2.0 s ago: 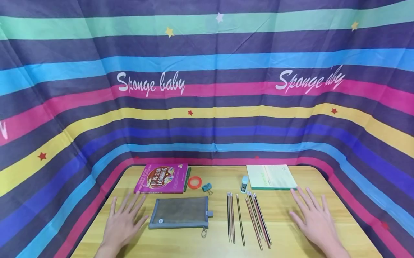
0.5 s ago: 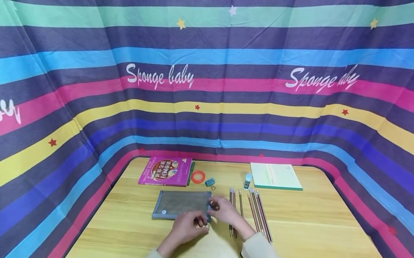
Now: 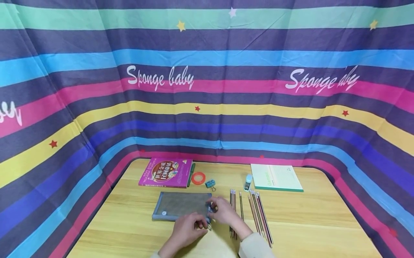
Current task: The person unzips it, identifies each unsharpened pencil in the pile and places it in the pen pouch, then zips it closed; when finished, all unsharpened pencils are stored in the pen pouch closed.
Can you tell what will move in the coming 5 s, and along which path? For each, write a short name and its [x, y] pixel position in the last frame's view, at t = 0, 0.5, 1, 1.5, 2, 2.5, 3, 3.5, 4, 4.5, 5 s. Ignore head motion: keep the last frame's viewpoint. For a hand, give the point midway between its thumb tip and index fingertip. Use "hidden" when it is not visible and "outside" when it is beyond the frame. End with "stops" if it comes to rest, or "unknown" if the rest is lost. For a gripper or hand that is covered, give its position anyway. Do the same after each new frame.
gray mesh pen pouch: [183, 206] [183, 206] [183, 205] [183, 205] [182, 206] [181, 206] [183, 206] [188, 205] [193, 203] stops
left hand: [205, 234] [208, 233] [209, 233] [210, 233] [208, 225] [206, 220] [202, 217] [194, 218] [173, 217] [156, 215] [155, 216]
right hand: [205, 212] [206, 213] [209, 213] [207, 214] [205, 218] [206, 215] [210, 215] [218, 215] [226, 212] stops

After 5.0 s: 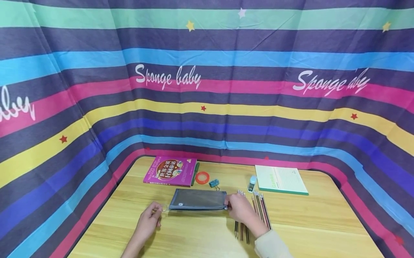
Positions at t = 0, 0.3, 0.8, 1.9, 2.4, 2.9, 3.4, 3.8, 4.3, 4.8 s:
gray mesh pen pouch: [199, 201] [198, 202] [198, 203] [197, 206] [197, 206] [196, 206] [196, 206] [197, 205] [196, 205] [199, 210]
left hand: [159, 213] [161, 214] [185, 214] [190, 213] [190, 213] [189, 213] [189, 212] [189, 212] [190, 213] [195, 216]
right hand: [229, 212] [229, 212] [227, 213] [226, 213] [227, 207] [253, 201] [273, 204] [271, 213] stops

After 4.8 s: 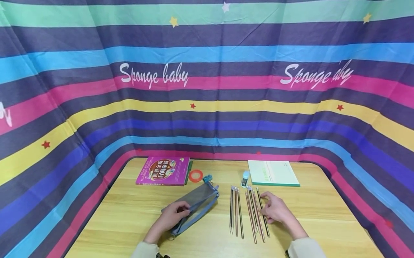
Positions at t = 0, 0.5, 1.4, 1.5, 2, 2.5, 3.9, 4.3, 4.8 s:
gray mesh pen pouch: [193, 208] [193, 208] [201, 210] [203, 210] [205, 210] [205, 208] [204, 204] [202, 203] [201, 204]
dark striped unsharpened pencil: [263, 213] [265, 210] [227, 203] [222, 202] [216, 198] [213, 200] hidden hidden hidden
left hand: [189, 215] [186, 213] [198, 217] [199, 218] [202, 218] [201, 213] [200, 207] [197, 207] [196, 208]
right hand: [261, 207] [264, 203] [228, 193] [223, 193] [216, 193] [213, 199] [212, 198] [243, 189] [259, 201]

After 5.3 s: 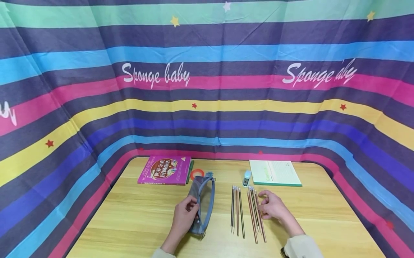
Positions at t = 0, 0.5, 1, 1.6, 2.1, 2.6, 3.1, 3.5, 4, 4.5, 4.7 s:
red striped unsharpened pencil: [261, 216] [260, 217] [259, 216] [255, 210] [242, 204] [224, 204] [216, 202] [214, 200] [214, 199] hidden hidden
left hand: [198, 207] [199, 207] [199, 207] [198, 207] [198, 207] [200, 208] [203, 208] [203, 207] stops
right hand: [259, 205] [257, 206] [258, 206] [255, 197] [245, 189] [227, 188] [217, 194] [215, 196] [216, 196] [212, 197] [212, 197]

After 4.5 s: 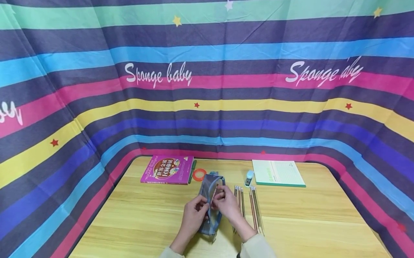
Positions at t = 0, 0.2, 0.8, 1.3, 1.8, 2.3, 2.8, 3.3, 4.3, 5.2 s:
red striped unsharpened pencil: [254, 214] [254, 214] [254, 214] [254, 214] [254, 214] [254, 214] [251, 219] [246, 218] stops
right hand: [214, 197] [214, 197] [242, 189] [254, 199] [255, 200] [254, 204] [251, 205] [246, 209] [244, 206] [244, 206]

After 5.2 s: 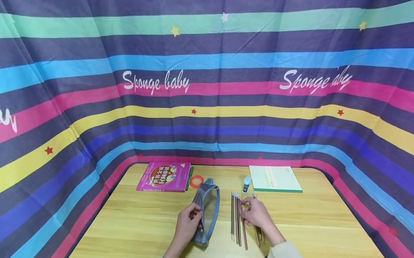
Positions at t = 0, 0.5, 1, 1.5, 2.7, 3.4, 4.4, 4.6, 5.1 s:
red striped unsharpened pencil: [243, 224] [244, 224] [244, 225] [245, 228] [233, 219] [214, 212] hidden hidden hidden
right hand: [241, 212] [242, 212] [242, 213] [242, 214] [233, 203] [215, 205] [212, 207] [213, 207] [221, 205]

